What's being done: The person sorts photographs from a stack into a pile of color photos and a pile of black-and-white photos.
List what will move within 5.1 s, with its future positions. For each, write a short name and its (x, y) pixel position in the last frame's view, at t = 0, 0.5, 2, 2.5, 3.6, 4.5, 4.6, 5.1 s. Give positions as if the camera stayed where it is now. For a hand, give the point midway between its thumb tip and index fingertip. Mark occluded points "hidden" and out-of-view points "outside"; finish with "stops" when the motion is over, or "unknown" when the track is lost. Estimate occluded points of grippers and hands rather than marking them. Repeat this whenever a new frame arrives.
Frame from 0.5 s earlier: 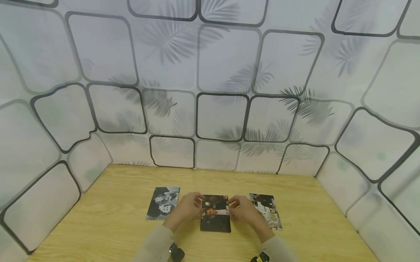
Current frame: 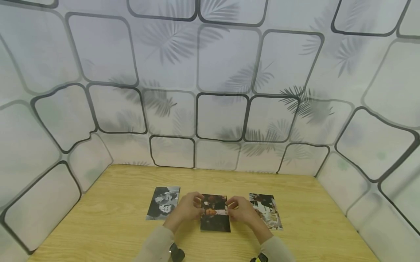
dark color photo of a person in white: (215, 213) (215, 212) (228, 207) (236, 207) (252, 206) (262, 207) (263, 207) (266, 210)
left hand: (204, 205) (204, 202) (216, 203) (223, 204) (241, 203) (249, 204) (249, 205) (251, 207)
right hand: (227, 207) (227, 208) (238, 202) (246, 202) (263, 201) (273, 202) (274, 203) (276, 206)

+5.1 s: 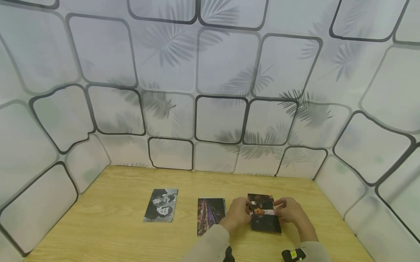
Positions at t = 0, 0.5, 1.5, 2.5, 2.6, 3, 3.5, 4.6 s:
left hand: (250, 210) (252, 211) (231, 204) (201, 201) (200, 202) (199, 204) (199, 204) (205, 202)
right hand: (274, 209) (274, 210) (261, 202) (224, 206) (223, 207) (222, 208) (220, 208) (226, 207)

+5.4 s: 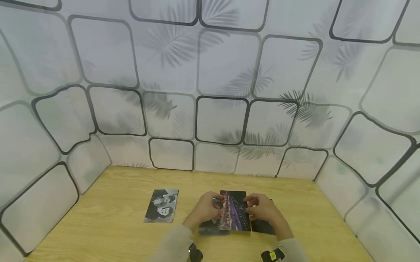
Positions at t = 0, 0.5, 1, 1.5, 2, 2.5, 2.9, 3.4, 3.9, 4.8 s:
purple night cityscape photo: (234, 210) (246, 210) (255, 210) (262, 212) (264, 214) stops
left hand: (224, 206) (235, 205) (242, 208) (247, 208) (251, 211) (253, 212) (247, 208) (220, 205) (206, 204) (198, 207)
right hand: (245, 205) (257, 205) (266, 205) (272, 207) (274, 209) (276, 208) (275, 206) (250, 202) (228, 202) (222, 204)

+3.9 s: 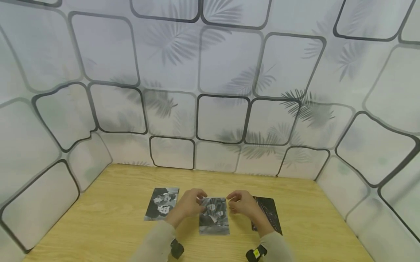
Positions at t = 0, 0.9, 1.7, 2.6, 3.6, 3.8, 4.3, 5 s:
black-and-white portrait photo: (214, 216) (212, 217) (212, 215) (208, 213) (202, 208) (194, 205) (177, 203) (165, 203)
left hand: (206, 203) (198, 206) (199, 204) (198, 199) (192, 198) (186, 198) (168, 196) (156, 197)
right hand: (228, 201) (223, 203) (221, 205) (223, 204) (213, 202) (208, 201) (191, 199) (179, 199)

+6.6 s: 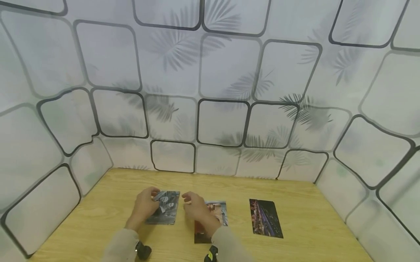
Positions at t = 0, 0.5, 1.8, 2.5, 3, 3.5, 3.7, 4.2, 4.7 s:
reddish color photo of a couple: (210, 221) (210, 221) (208, 223) (210, 222) (209, 220) (219, 214) (226, 211) (242, 210) (254, 211)
left hand: (159, 198) (179, 203) (195, 211) (197, 213) (198, 212) (207, 209) (214, 207) (229, 208) (240, 210)
right hand: (184, 201) (210, 201) (221, 209) (221, 211) (221, 210) (229, 206) (235, 204) (251, 202) (264, 203)

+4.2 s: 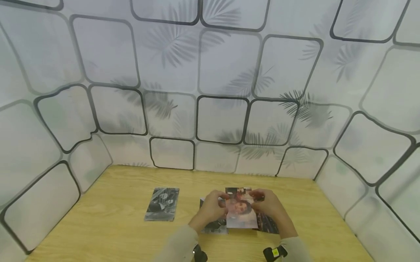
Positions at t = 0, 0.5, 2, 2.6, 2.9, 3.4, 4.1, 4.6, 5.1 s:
reddish color photo of a couple: (240, 207) (253, 208) (265, 214) stops
black-and-white photo of people: (214, 221) (214, 221) (214, 221) (214, 221) (214, 221) (214, 221) (214, 213) (210, 215) (196, 210)
left hand: (228, 205) (239, 207) (253, 212) (247, 206) (229, 202) (205, 203) (205, 204) (202, 203) (190, 199)
right hand: (250, 200) (263, 200) (274, 206) (267, 199) (247, 200) (228, 206) (226, 207) (222, 209) (211, 206)

